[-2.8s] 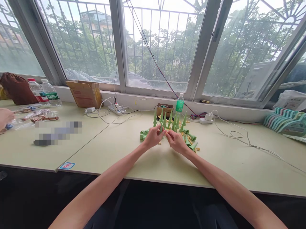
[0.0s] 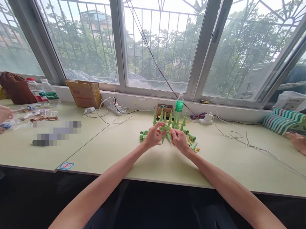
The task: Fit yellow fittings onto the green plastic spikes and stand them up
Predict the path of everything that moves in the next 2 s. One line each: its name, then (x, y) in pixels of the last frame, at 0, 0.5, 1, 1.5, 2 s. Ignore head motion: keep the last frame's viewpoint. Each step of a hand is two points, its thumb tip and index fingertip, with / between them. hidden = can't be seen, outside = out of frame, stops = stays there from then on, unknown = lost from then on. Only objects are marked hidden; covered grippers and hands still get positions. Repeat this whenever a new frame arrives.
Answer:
left hand: (167, 131)/(166, 126) (161, 123)/(163, 129) (165, 126)/(165, 131) (168, 133)/(166, 126) (169, 131)/(166, 126)

